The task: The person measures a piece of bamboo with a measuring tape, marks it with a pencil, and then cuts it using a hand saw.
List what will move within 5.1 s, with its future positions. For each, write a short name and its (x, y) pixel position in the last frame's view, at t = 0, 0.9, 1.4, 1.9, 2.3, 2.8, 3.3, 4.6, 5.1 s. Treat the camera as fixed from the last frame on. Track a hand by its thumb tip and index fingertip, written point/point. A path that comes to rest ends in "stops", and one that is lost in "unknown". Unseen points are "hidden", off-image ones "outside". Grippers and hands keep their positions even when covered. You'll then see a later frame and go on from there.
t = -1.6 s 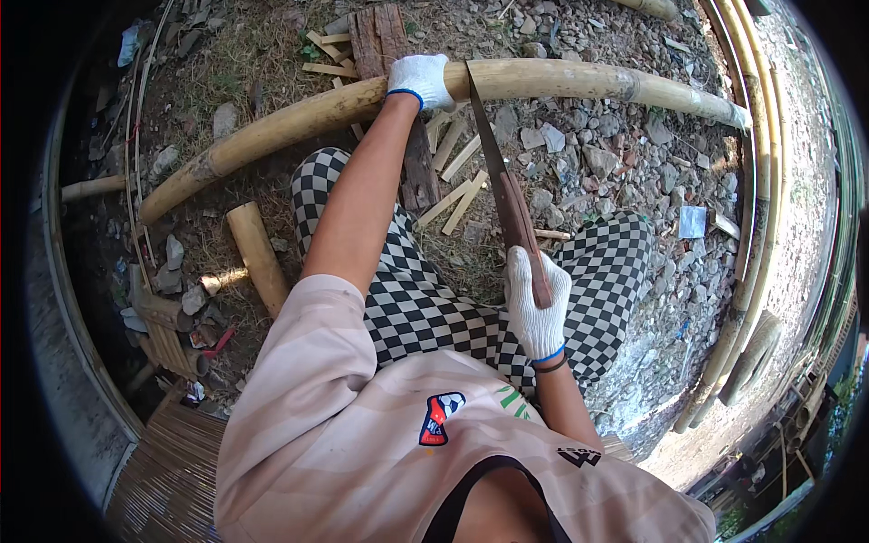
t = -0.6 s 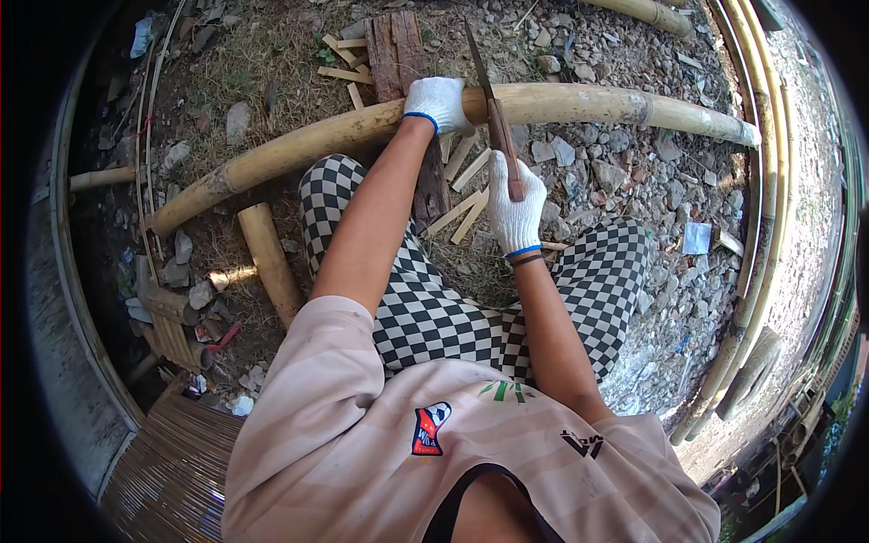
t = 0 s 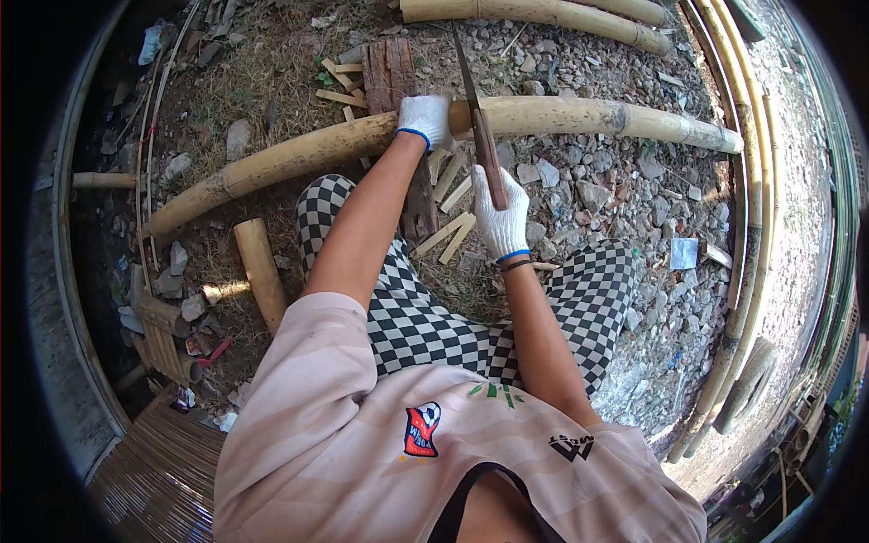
hand saw with wooden handle: (479, 118) (486, 117) (486, 120) (484, 155) (488, 112) (483, 116) (485, 117) (492, 110) (489, 104)
long thick bamboo pole: (454, 118) (459, 114) (459, 113) (452, 115) (462, 114) (459, 112) (461, 111) (468, 107) (466, 106)
left hand: (449, 145)/(441, 112) (456, 136)/(448, 103) (456, 134)/(448, 101) (449, 133)/(443, 103) (456, 131)/(449, 100) (451, 124)/(447, 94) (454, 127)/(447, 98) (463, 122)/(457, 94) (461, 128)/(456, 96)
right hand: (475, 168)/(480, 176) (490, 165)/(490, 186) (488, 166)/(489, 181) (491, 199)/(490, 214) (480, 144)/(485, 163) (483, 159)/(486, 177) (486, 162)/(487, 180) (489, 147)/(484, 164) (485, 152)/(488, 173)

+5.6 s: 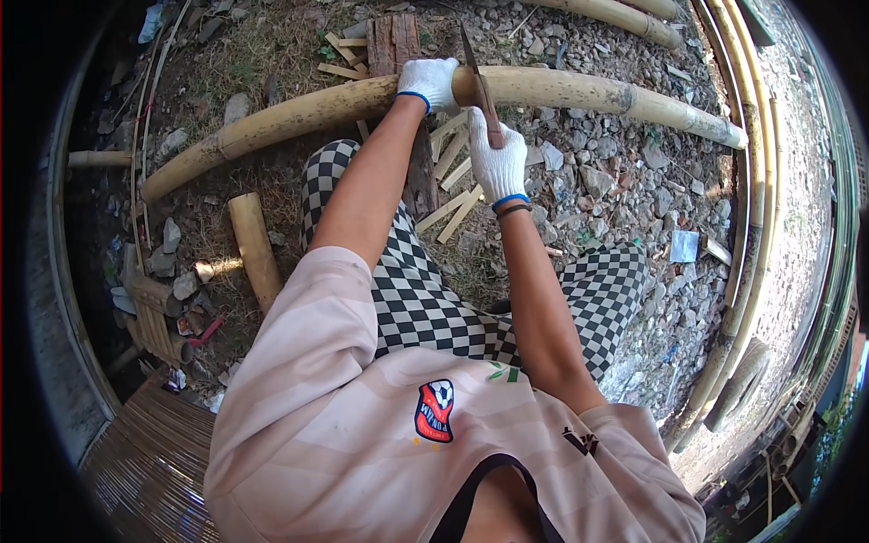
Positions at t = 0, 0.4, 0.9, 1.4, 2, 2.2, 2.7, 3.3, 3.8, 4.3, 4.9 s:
hand saw with wooden handle: (481, 81) (490, 79) (478, 110) (471, 95) (478, 110) (475, 106) (509, 100) (494, 156) (469, 142) (470, 102) (483, 188)
long thick bamboo pole: (456, 87) (464, 81) (450, 106) (448, 102) (453, 101) (446, 98) (448, 98) (446, 98) (436, 91) stops
left hand: (451, 102)/(446, 69) (449, 105)/(443, 72) (450, 129)/(445, 94) (442, 118)/(439, 89) (444, 122)/(445, 90) (441, 123)/(438, 91) (439, 116)/(441, 81) (389, 137)/(388, 90) (378, 123)/(380, 84) (396, 120)/(394, 84) (390, 119)/(391, 83)
right hand: (474, 122)/(476, 142) (475, 126)/(479, 149) (475, 172)/(478, 180) (472, 145)/(477, 153) (467, 178)/(474, 178) (473, 168)/(475, 171) (518, 163)/(514, 173) (498, 228)/(500, 232) (465, 212)/(470, 214) (465, 158)/(470, 173) (484, 252)/(484, 254)

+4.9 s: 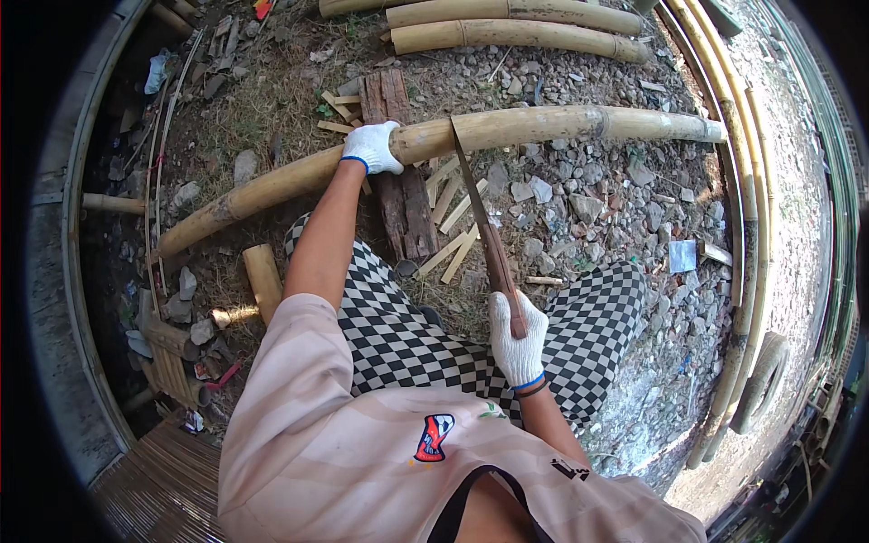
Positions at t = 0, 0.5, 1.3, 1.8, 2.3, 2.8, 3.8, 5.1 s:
hand saw with wooden handle: (485, 225) (469, 189) (463, 166) (476, 206) (474, 197) (468, 166) (462, 131) (465, 137)
left hand: (397, 166)/(396, 131) (394, 168)/(391, 135) (400, 169)/(396, 136) (397, 168)/(393, 132) (396, 164)/(393, 126) (402, 165)/(399, 129) (404, 168)/(405, 128) (375, 174)/(368, 143)
right hand: (489, 285)/(490, 288) (474, 228)/(473, 237) (471, 206)/(476, 222) (483, 249)/(482, 257) (482, 238)/(481, 247) (475, 209)/(473, 225) (465, 165)/(467, 188) (466, 185)/(470, 206)

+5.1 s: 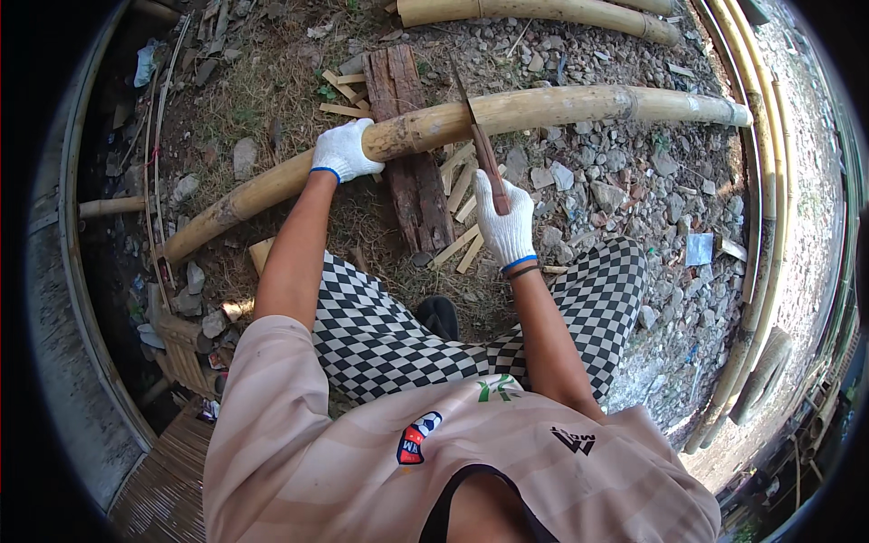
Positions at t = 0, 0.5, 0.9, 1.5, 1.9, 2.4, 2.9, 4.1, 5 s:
hand saw with wooden handle: (477, 129) (481, 143) (480, 123) (489, 206) (481, 180) (491, 212) (484, 192) (487, 196) (496, 208)
right hand: (479, 183)/(483, 202) (481, 194)/(485, 212) (478, 171)/(482, 192) (494, 258)/(496, 264) (483, 226)/(486, 236) (489, 263)/(492, 266) (489, 240)/(492, 240) (496, 249)/(497, 243) (497, 264)/(498, 261)

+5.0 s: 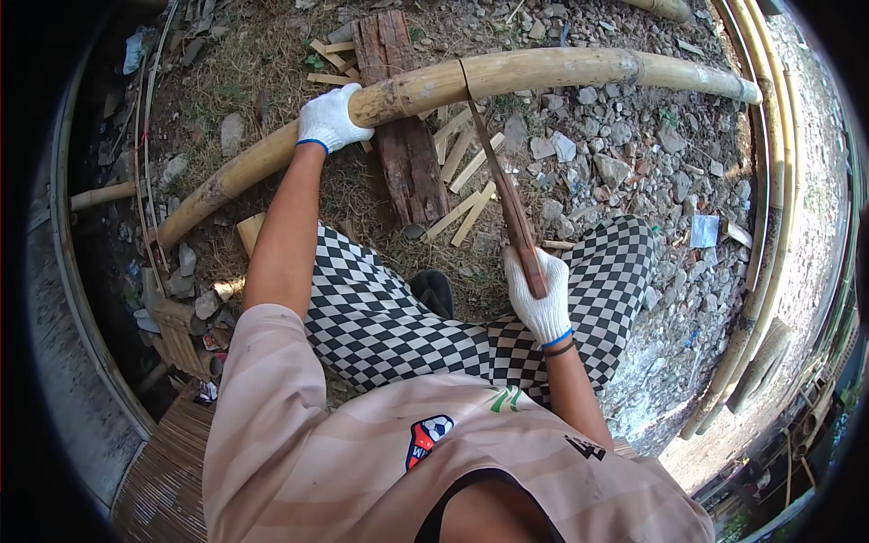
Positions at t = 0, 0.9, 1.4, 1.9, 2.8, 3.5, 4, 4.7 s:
hand saw with wooden handle: (500, 178) (488, 158) (490, 161) (476, 106) (482, 89) (493, 172) (483, 148) (479, 136)
left hand: (369, 130)/(358, 99) (367, 129)/(356, 98) (371, 127)/(358, 98) (330, 151)/(316, 107) (334, 143)/(319, 109) (321, 150)/(304, 116) stops
right hand: (499, 237)/(500, 234) (488, 216)/(491, 217) (492, 215)/(494, 217) (472, 160)/(478, 180) (484, 147)/(487, 159) (500, 231)/(500, 235) (492, 196)/(491, 205) (486, 189)/(488, 204)

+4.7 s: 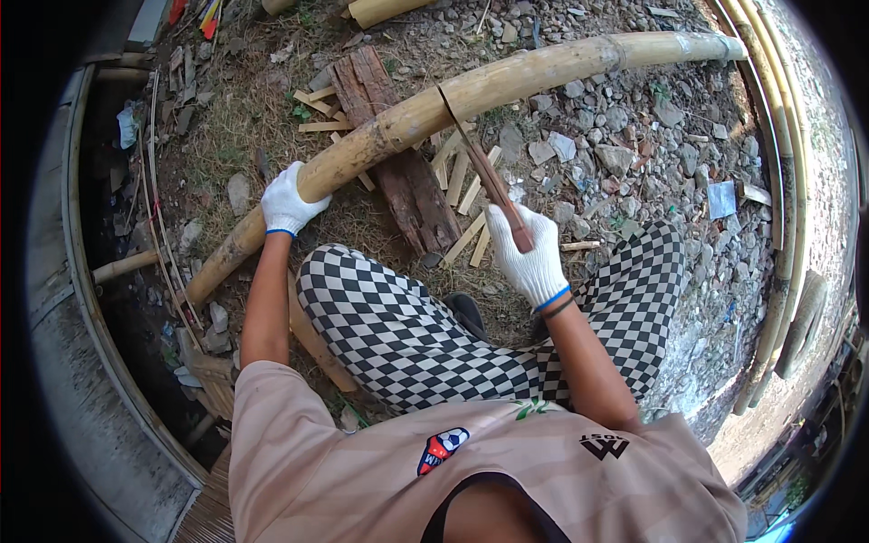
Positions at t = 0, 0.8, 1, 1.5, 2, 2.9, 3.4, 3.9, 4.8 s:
hand saw with wooden handle: (477, 155) (474, 96) (483, 182) (493, 193) (493, 195) (492, 204) (478, 158) (456, 112) (485, 145)
long thick bamboo pole: (430, 110) (449, 99) (423, 108) (425, 107) (423, 107) (414, 106) (422, 97) (420, 89) (418, 80)
left hand: (332, 189)/(309, 164) (344, 177)/(322, 148) (323, 197)/(300, 169) (323, 195)/(299, 166) (322, 193)/(298, 164) (319, 193)/(297, 163) (322, 184)/(303, 153) (352, 171)/(320, 113) (375, 135)/(356, 98)
right hand: (494, 208)/(500, 222) (484, 148)/(491, 164) (498, 233)/(501, 240) (511, 253)/(512, 257) (503, 251)/(506, 258) (502, 250)/(500, 252) (488, 214)/(494, 224) (452, 166)/(468, 183) (497, 223)/(506, 226)

